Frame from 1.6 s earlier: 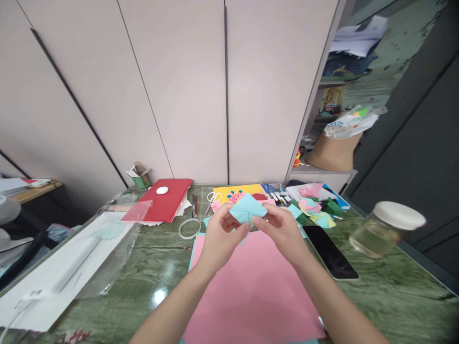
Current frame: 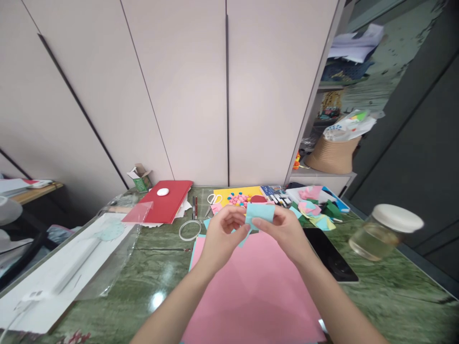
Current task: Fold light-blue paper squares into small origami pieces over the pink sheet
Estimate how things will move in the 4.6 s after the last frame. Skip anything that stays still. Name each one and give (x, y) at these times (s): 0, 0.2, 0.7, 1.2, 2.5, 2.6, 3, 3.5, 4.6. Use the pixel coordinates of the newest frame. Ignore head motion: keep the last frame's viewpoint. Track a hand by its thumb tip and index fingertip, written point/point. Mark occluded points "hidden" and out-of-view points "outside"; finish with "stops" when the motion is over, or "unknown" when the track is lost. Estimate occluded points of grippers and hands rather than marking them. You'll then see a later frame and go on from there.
small folded light-blue origami piece: (260, 213) (260, 216) (259, 217) (260, 219) (309, 187) (319, 184) (271, 220) (239, 218) hidden
light-blue paper square: hidden hidden hidden hidden (218, 236) (218, 236) (218, 236) (200, 201) (246, 208)
left hand: (251, 225)/(246, 213) (248, 221)/(242, 210) (247, 221)/(243, 213) (247, 221)/(245, 217) (224, 212)/(223, 203) (219, 217)/(217, 209) (219, 225)/(217, 219) (194, 200)/(197, 195) (228, 212)/(232, 198)
right hand: (254, 219)/(252, 217) (254, 219)/(259, 225) (253, 219)/(259, 226) (252, 220)/(257, 226) (304, 189)/(307, 186) (318, 186)/(318, 182) (273, 218)/(272, 214) (246, 214)/(245, 213) (264, 205)/(262, 205)

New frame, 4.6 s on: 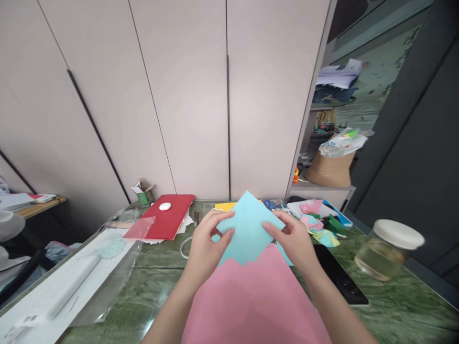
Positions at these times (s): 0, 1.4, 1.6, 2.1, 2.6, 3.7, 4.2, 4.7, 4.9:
light-blue paper square: (248, 226) (256, 256) (256, 256) (248, 246) (269, 239) (270, 250) (251, 234) (248, 227) (240, 232)
left hand: (231, 229)/(234, 215) (250, 240)/(243, 246) (250, 241)/(249, 242) (230, 229)/(227, 233) (215, 221)/(215, 227) (265, 267)/(270, 230) (242, 234)/(243, 226) (236, 221)/(239, 231) (232, 221)/(239, 224)
right hand: (266, 222)/(264, 222) (256, 242)/(258, 250) (256, 241)/(256, 250) (280, 242)/(281, 249) (304, 232)/(310, 241) (281, 217)/(288, 230) (264, 231)/(276, 197) (267, 229)/(265, 208) (268, 233)/(250, 224)

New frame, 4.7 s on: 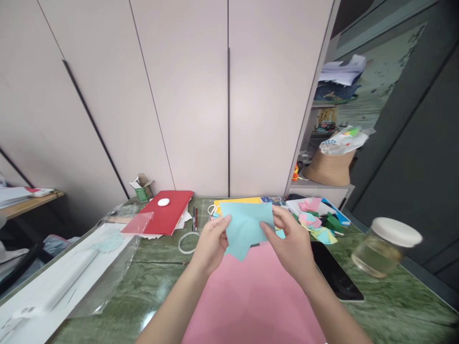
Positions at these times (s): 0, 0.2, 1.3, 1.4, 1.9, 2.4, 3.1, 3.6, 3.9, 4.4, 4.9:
light-blue paper square: (246, 222) (239, 226) (230, 223) (231, 222) (249, 237) (254, 235) (256, 236) stops
left hand: (234, 216)/(237, 226) (231, 216)/(237, 219) (235, 223)/(235, 205) (239, 227)/(239, 207) (244, 237)/(240, 208) (245, 235)/(230, 213) (252, 244)/(250, 227) (251, 245)/(250, 226) (250, 245)/(250, 225) stops
right hand: (266, 225)/(264, 204) (266, 228)/(249, 219) (253, 241)/(232, 234) (250, 245)/(232, 238) (254, 229)/(252, 229) (261, 230)/(255, 224) (263, 226)/(258, 225) (264, 227)/(260, 227) (264, 227)/(260, 225) (267, 225)/(264, 225) (281, 216)/(281, 225)

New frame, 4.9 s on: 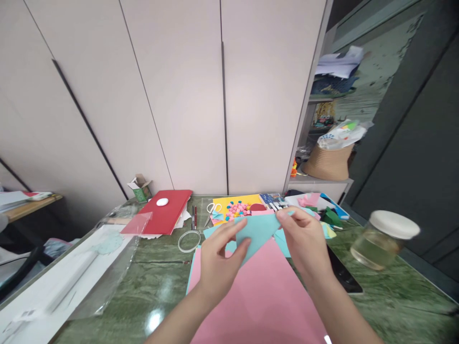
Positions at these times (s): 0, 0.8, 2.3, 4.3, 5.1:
light-blue paper square: (256, 232) (250, 219) (253, 220) (259, 222) (251, 216)
left hand: (246, 240)/(248, 221) (247, 238)/(240, 209) (251, 239)/(241, 210) (254, 245)/(244, 210) (249, 240)/(237, 205)
right hand: (278, 212)/(278, 221) (255, 226)/(254, 230) (271, 211)/(274, 223) (284, 205)/(276, 219) (258, 219)/(266, 234)

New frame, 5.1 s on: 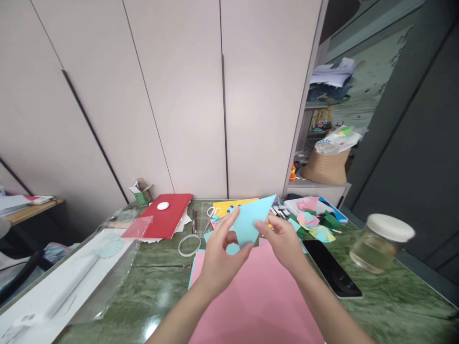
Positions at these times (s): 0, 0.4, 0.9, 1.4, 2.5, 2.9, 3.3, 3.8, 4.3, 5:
light-blue paper square: (250, 219) (249, 218) (247, 216) (243, 213) (240, 211) (240, 210) (241, 208) (241, 208) (239, 207) (236, 208)
left hand: (248, 243)/(237, 208) (247, 242)/(235, 208) (245, 238)/(234, 207) (240, 234)/(228, 204) (245, 241)/(226, 201) (245, 245)/(225, 200) (242, 234)/(224, 200) (239, 233)/(224, 201) (243, 233)/(222, 201) (244, 235)/(220, 203)
right hand: (257, 222)/(265, 237) (254, 224)/(260, 238) (250, 227)/(261, 240) (248, 229)/(256, 243) (244, 233)/(252, 246) (245, 233)/(255, 245) (245, 233)/(251, 245) stops

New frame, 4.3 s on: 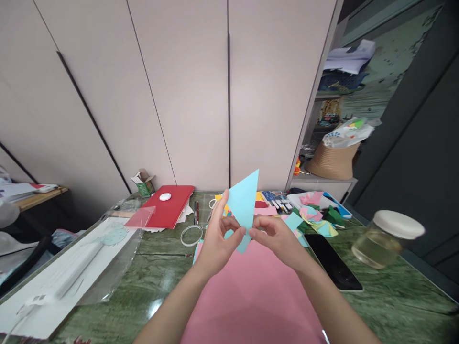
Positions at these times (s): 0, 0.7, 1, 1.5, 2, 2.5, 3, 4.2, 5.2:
light-blue paper square: (243, 200) (240, 200) (237, 199) (242, 198) (252, 197) (254, 199) (254, 200) (245, 215) (242, 220)
left hand: (247, 226)/(226, 193) (248, 228)/(223, 195) (247, 225)/(220, 195) (251, 230)/(224, 193) (251, 235)/(253, 218) (253, 234)/(233, 193) (254, 235)/(252, 213) (256, 231)/(249, 216) (253, 232)/(245, 217)
right hand: (249, 229)/(257, 239) (249, 229)/(256, 239) (249, 229)/(255, 239) (252, 224)/(257, 235) (253, 222)/(263, 236) (253, 220)/(263, 234) (252, 220)/(259, 234) (252, 222)/(261, 232) (257, 219)/(263, 227)

